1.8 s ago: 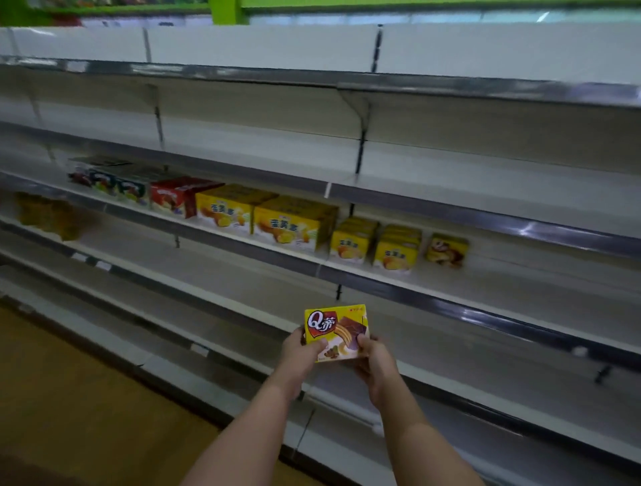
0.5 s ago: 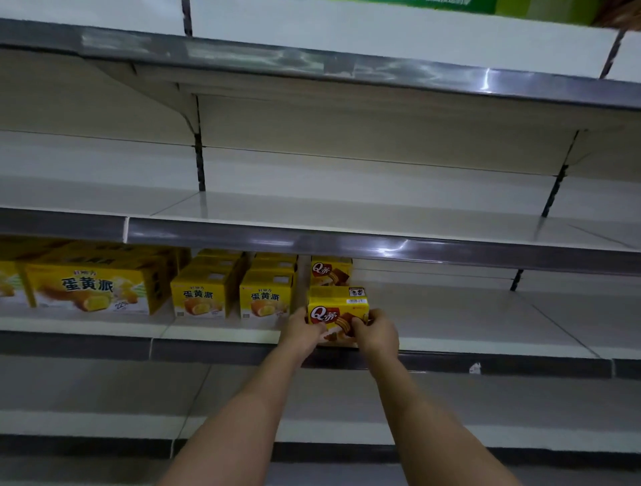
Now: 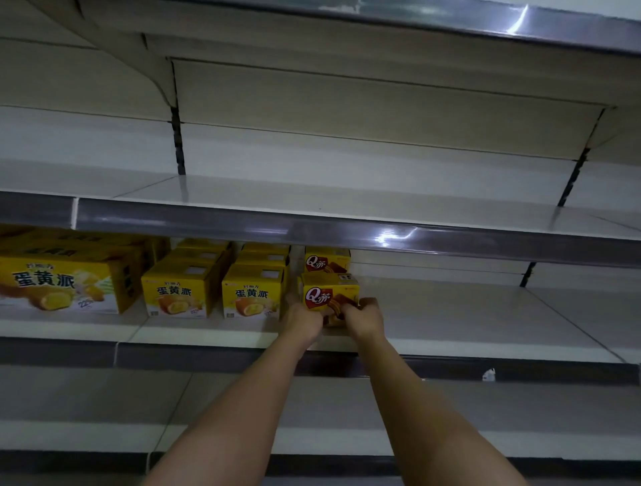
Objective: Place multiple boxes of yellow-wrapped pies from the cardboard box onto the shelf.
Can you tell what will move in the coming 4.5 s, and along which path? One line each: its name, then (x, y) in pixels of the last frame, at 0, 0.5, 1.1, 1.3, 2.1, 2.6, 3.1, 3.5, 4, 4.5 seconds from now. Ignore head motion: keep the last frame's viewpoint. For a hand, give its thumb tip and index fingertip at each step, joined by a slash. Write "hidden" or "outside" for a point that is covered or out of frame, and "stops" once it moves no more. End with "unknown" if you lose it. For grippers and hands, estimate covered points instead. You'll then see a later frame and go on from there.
small yellow Q pie box: (330, 299) (330, 282) (329, 279) (328, 281) (323, 274) stops
left hand: (329, 308)/(307, 295) (325, 288)/(326, 286) (327, 283)/(318, 271) (317, 290)/(310, 278) (215, 415)/(204, 405) outside unknown
right hand: (339, 300)/(348, 302) (330, 290)/(340, 292) (332, 290)/(333, 282) (334, 288)/(334, 285) (302, 367)/(296, 367) outside unknown

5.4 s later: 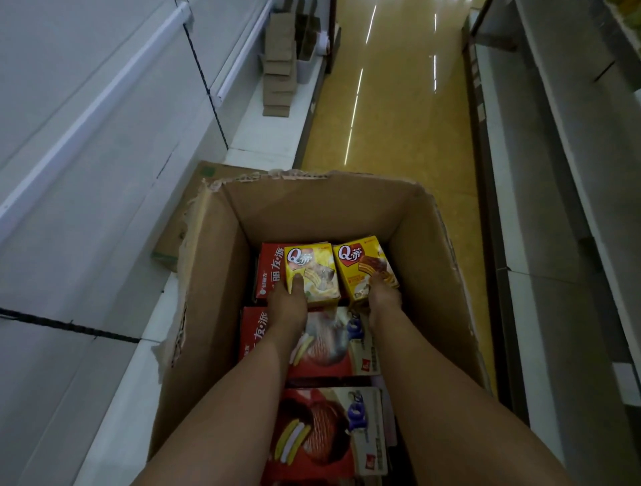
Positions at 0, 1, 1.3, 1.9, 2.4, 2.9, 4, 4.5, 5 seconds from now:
small yellow Q pie box: (311, 274) (305, 316) (309, 382) outside hidden hidden hidden hidden hidden
small yellow Q pie box: (365, 269) (379, 288) (438, 341) outside hidden hidden hidden hidden hidden
left hand: (296, 273)/(286, 279) (289, 316)/(265, 303) (312, 391)/(273, 345) outside unknown
right hand: (368, 267)/(376, 290) (376, 304)/(401, 312) (461, 353)/(428, 352) outside unknown

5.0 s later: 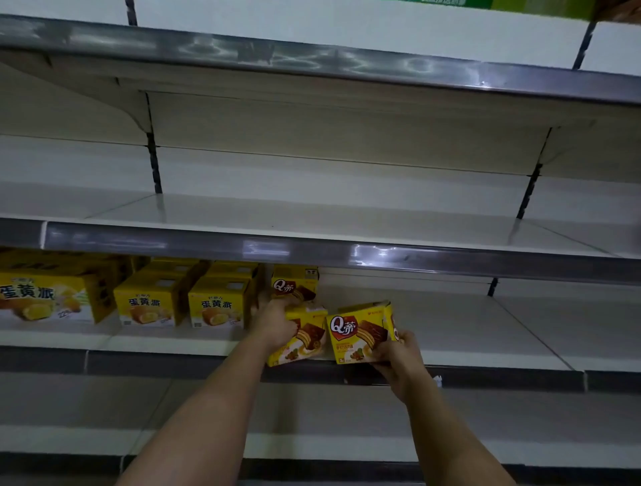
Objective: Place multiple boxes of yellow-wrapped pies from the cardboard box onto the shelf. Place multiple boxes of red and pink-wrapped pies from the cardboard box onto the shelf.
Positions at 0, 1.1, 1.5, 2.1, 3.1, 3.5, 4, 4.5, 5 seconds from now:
small yellow Q pie box: (298, 336) (289, 301) (293, 294) (293, 288) (294, 300) (294, 300) hidden hidden hidden
small yellow Q pie box: (362, 334) (307, 333) (294, 329) (294, 318) (291, 325) (291, 325) hidden hidden hidden
left hand: (283, 325)/(300, 298) (276, 348)/(269, 304) (287, 349)/(279, 316) (284, 333)/(270, 307) (162, 416)/(171, 423) outside unknown
right hand: (372, 357)/(382, 333) (308, 354)/(321, 339) (300, 341)/(309, 318) (309, 334)/(312, 310) (280, 366)/(286, 360) outside unknown

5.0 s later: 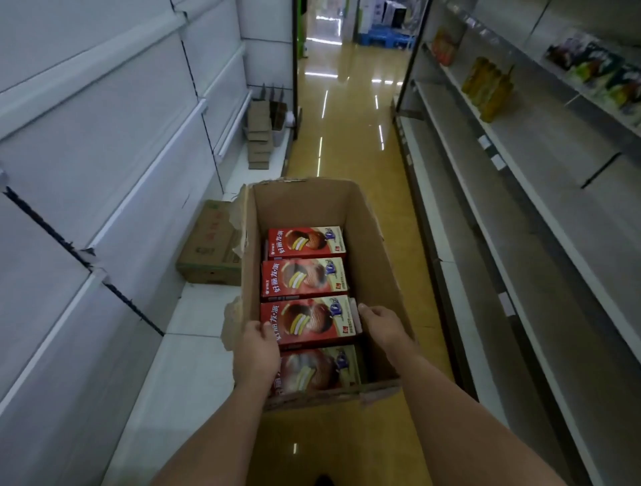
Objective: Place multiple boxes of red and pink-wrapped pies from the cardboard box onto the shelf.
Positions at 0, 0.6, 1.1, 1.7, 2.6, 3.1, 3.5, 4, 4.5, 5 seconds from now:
red Orion choco pie box: (312, 370) (316, 364) (315, 370) (315, 368) (328, 296) (382, 286) (404, 328) (524, 397) outside outside
left hand: (264, 319)/(263, 328) (286, 345)/(281, 354) (292, 354)/(263, 375) (302, 356)/(263, 367) (301, 273)/(267, 275) (406, 337)/(371, 265) (411, 342)/(403, 298) (509, 330)/(466, 307) outside outside
right hand: (362, 301)/(359, 313) (346, 338)/(348, 345) (339, 360)/(342, 360) (343, 352)/(353, 357) (359, 270)/(365, 293) (405, 256)/(428, 278) (479, 283)/(447, 305) (551, 334)/(507, 350) outside unknown

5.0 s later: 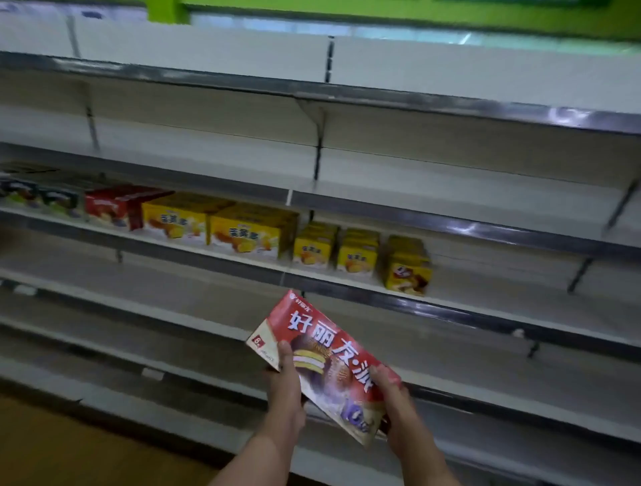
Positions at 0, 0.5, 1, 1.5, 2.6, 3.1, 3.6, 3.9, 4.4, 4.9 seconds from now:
red Orion choco pie box: (324, 366) (459, 368) (540, 348) (527, 302) (484, 266) (476, 261) (481, 261) stops
left hand: (289, 339)/(303, 352) (415, 344)/(399, 341) (500, 330)/(477, 324) (490, 292)/(476, 288) (469, 263)/(457, 251) (466, 256)/(448, 245) (469, 258)/(451, 249) (463, 264)/(452, 260) (463, 287)/(454, 289) (400, 386)/(386, 390)
right hand: (358, 371)/(361, 379) (513, 370)/(528, 367) (595, 365)/(621, 360) (580, 314)/(584, 306) (521, 269)/(519, 262) (509, 266)/(508, 258) (506, 265)/(508, 265) (502, 280)/(497, 280) (491, 294)/(483, 289) (446, 368)/(432, 361)

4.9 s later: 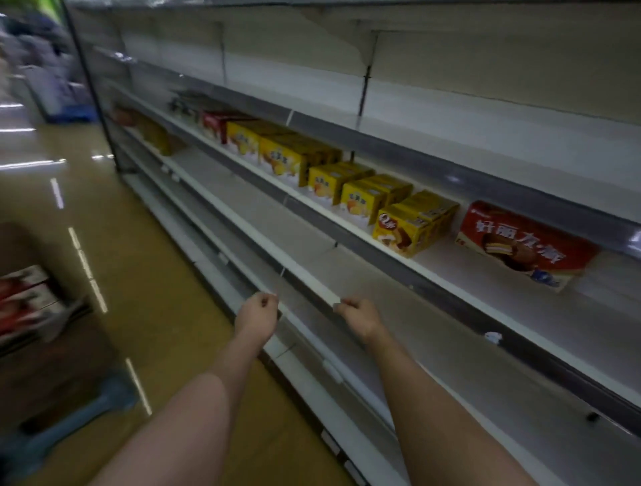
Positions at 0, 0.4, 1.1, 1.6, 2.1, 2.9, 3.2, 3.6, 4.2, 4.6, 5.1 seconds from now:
red Orion choco pie box: (25, 319) (25, 319) (25, 319) (25, 319) (25, 319) (25, 319) (25, 319) outside (5, 345) outside outside
left hand: (272, 291)/(272, 295) (114, 335)/(120, 345) outside outside outside outside outside outside outside (17, 330)/outside outside
right hand: (333, 304)/(339, 300) (205, 323)/(216, 320) (47, 307)/(68, 307) (44, 281)/(62, 280) (74, 287)/(80, 291) (44, 282)/(53, 268) (37, 288)/(45, 285) (37, 315)/(46, 311) (45, 319)/(54, 319) (12, 306)/(41, 300) outside

